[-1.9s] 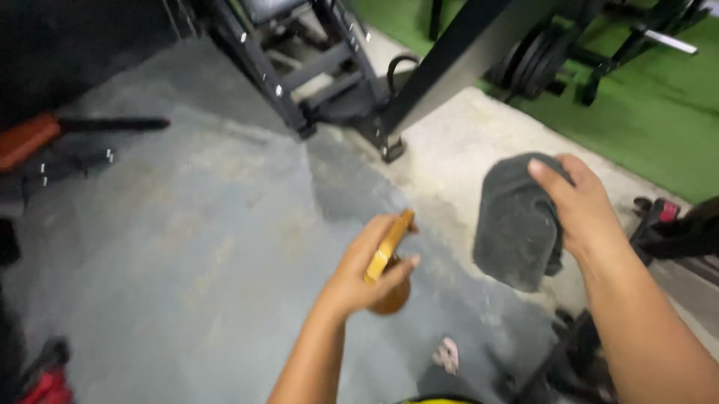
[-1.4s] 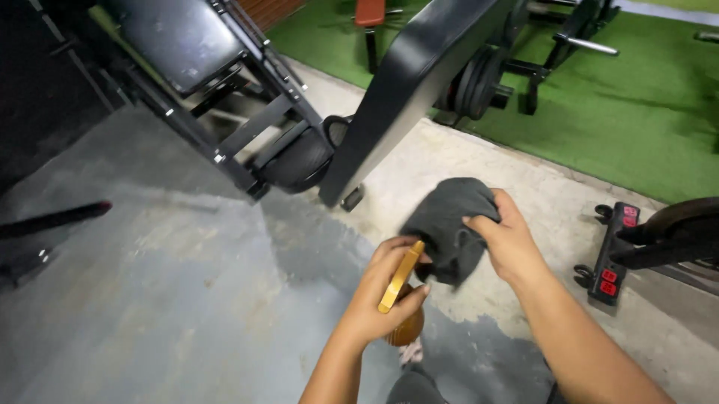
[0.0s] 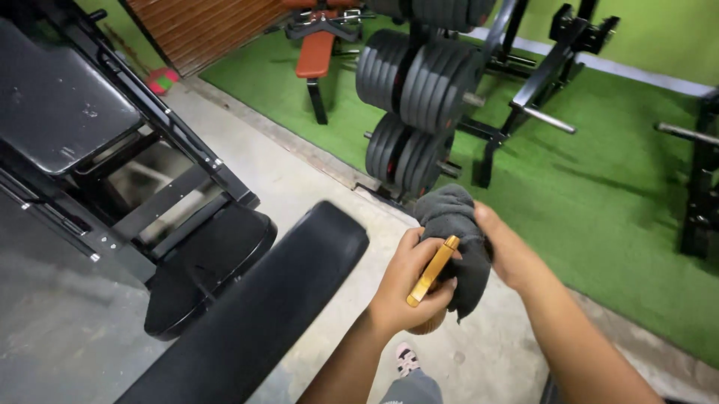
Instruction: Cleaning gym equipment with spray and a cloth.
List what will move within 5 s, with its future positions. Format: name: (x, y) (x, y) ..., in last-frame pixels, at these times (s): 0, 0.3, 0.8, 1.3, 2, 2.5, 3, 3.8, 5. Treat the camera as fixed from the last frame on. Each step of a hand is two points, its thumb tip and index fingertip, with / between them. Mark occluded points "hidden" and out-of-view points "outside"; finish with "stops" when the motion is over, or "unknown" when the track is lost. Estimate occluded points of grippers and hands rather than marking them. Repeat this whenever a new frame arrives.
amber spray bottle: (429, 294) (432, 224) (394, 155) (345, 105) (237, 38) (220, 8) outside outside outside
dark gray cloth: (458, 238) (440, 181) (397, 109) (374, 64) (239, 23) outside outside outside outside
left hand: (451, 284)/(452, 257) (448, 221)/(447, 191) (402, 147)/(390, 127) (342, 95)/(327, 82) (251, 27)/(219, 19) outside outside outside outside
right hand: (483, 210)/(462, 205) (445, 175)/(435, 166) (393, 82)/(388, 80) (372, 54)/(364, 46) (251, 39)/(232, 14) outside outside outside outside

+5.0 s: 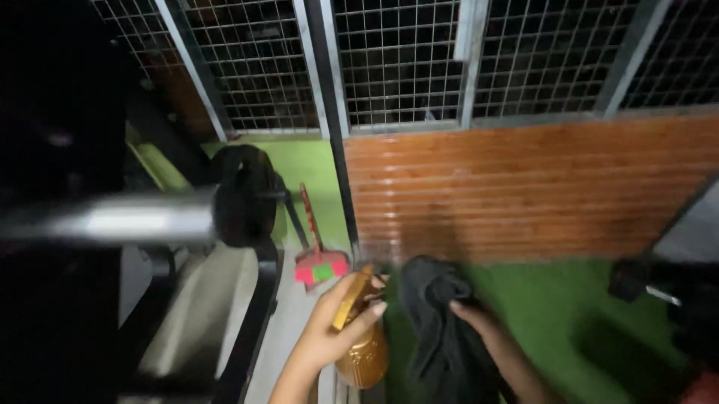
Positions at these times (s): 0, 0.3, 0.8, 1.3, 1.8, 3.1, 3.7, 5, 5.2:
amber spray bottle: (361, 337) (370, 247) (381, 185) (354, 170) (274, 187) (254, 162) (253, 167) (255, 159) (255, 155)
dark gray cloth: (440, 323) (438, 246) (411, 160) (381, 144) (336, 150) (261, 142) (301, 138) (260, 143) (269, 146)
left hand: (381, 311)/(378, 279) (386, 226)/(377, 202) (388, 172)/(371, 152) (358, 159)/(340, 142) (270, 166)/(253, 154) (249, 151)/(243, 146) (248, 155)/(241, 150) (248, 148)/(237, 142) (249, 145)/(237, 138)
right hand: (455, 308)/(448, 297) (450, 221)/(438, 234) (414, 145)/(399, 153) (376, 144)/(364, 146) (338, 143)/(332, 151) (268, 161)/(258, 154) (311, 157)/(311, 156) (269, 149)/(258, 148) (268, 143)/(260, 146)

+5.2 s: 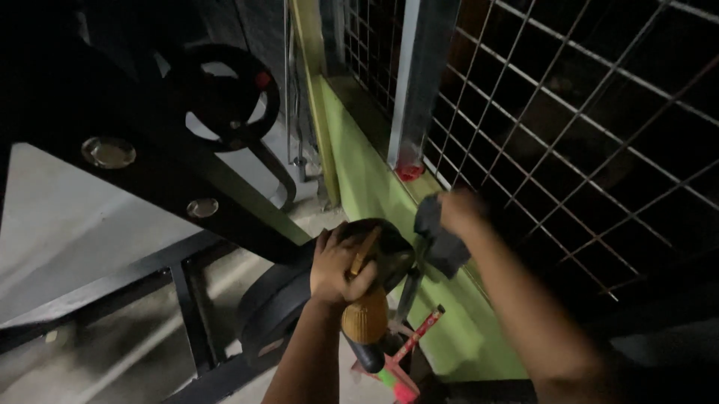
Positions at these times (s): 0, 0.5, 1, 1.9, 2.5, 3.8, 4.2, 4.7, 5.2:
amber spray bottle: (364, 300) (367, 297) (364, 299) (364, 304) (310, 366) outside outside outside outside
dark gray cloth: (440, 236) (454, 211) stops
red 20 kg label: (410, 172) (410, 172) (403, 173) (405, 167) (410, 273) outside outside outside outside
left hand: (375, 269)/(375, 230) (378, 271)/(376, 243) (378, 271)/(380, 237) (377, 271)/(378, 234) (316, 332)/(322, 305) outside outside outside outside
right hand: (454, 213)/(441, 202) (409, 191)/(417, 167) (399, 180)/(413, 172) (418, 171)/(420, 163) (430, 272)/(428, 262) outside outside outside outside

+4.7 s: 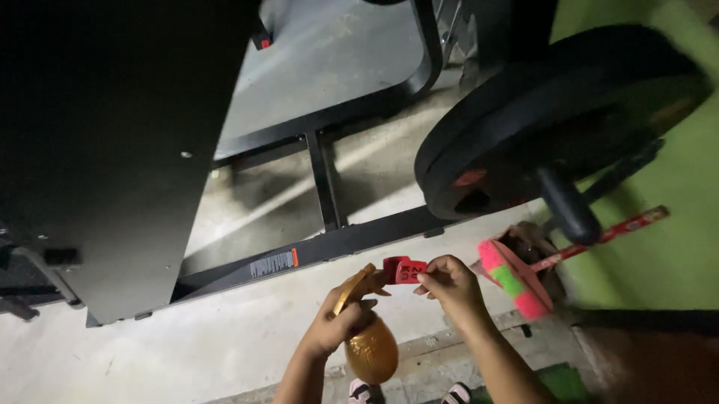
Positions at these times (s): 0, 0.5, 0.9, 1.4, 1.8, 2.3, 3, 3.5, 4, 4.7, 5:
amber spray bottle: (368, 334) (358, 303) (363, 296) (350, 278) (356, 276) (378, 276) (554, 312) outside (627, 297) (645, 179) (632, 120)
red 20 kg label: (411, 272) (404, 272) (397, 264) (374, 240) stops
red 20 kg label: (393, 268) (362, 254) (356, 256) (353, 244) stops
left hand: (364, 305)/(376, 269) (349, 280)/(352, 258) (353, 272)/(358, 268) (353, 255)/(354, 256) (357, 253)/(356, 249) (380, 283)/(389, 260) (563, 320)/(606, 282) outside (664, 276)/outside (689, 116)/outside (659, 45)/outside
right hand: (422, 276)/(428, 273) (412, 277)/(416, 273) (403, 270)/(405, 264) (380, 234)/(378, 233) (381, 235)/(380, 228) (435, 275)/(436, 263) (678, 308)/(712, 281) outside outside outside outside

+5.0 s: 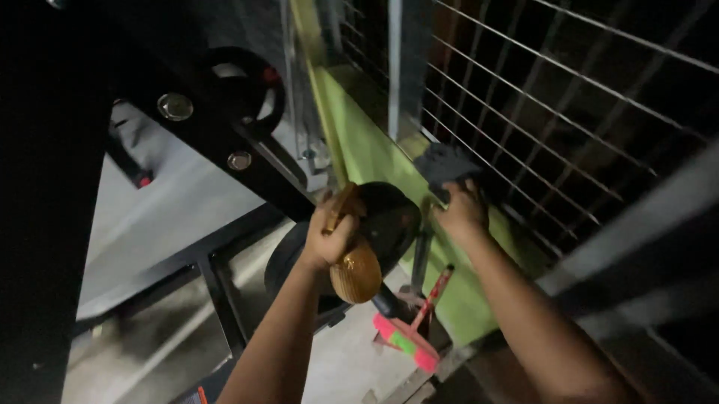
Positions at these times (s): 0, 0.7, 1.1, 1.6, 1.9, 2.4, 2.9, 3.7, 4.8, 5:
amber spray bottle: (354, 258) (366, 258) (366, 256) (368, 254) (369, 251) (367, 253) (364, 252) (361, 252) (351, 253) (350, 268)
dark gray cloth: (447, 168) (423, 153) (407, 150) (433, 178) (425, 129) (423, 148) (451, 169) (445, 176) (496, 233) (499, 243)
left hand: (350, 218)/(352, 186) (364, 219)/(360, 190) (365, 224)/(364, 199) (366, 220)/(365, 195) (366, 218)/(362, 188) (364, 222)/(362, 193) (361, 217)/(358, 187) (361, 219)/(357, 191) (359, 224)/(362, 206) (357, 249)/(362, 214)
right hand: (435, 206)/(445, 184) (418, 140)/(426, 122) (408, 170)/(409, 154) (430, 197)/(429, 175) (414, 145)/(419, 115) (415, 174)/(416, 150) (447, 203)/(439, 177) (445, 203)/(443, 179) (476, 263)/(489, 231) (477, 261)/(497, 227)

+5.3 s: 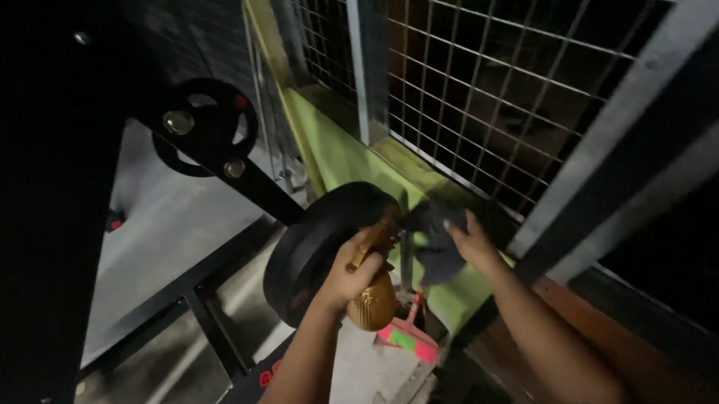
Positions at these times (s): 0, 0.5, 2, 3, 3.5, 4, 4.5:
amber spray bottle: (372, 286) (405, 341) outside outside outside outside outside
dark gray cloth: (438, 239) (460, 270) (672, 341) (676, 338) outside outside outside
left hand: (379, 258)/(380, 232) (419, 309)/(434, 294) (627, 401)/(627, 360) outside/(668, 386) outside outside outside
right hand: (447, 222)/(462, 208) (496, 254)/(483, 254) (635, 354)/(629, 325) (650, 364)/(640, 331) outside outside outside

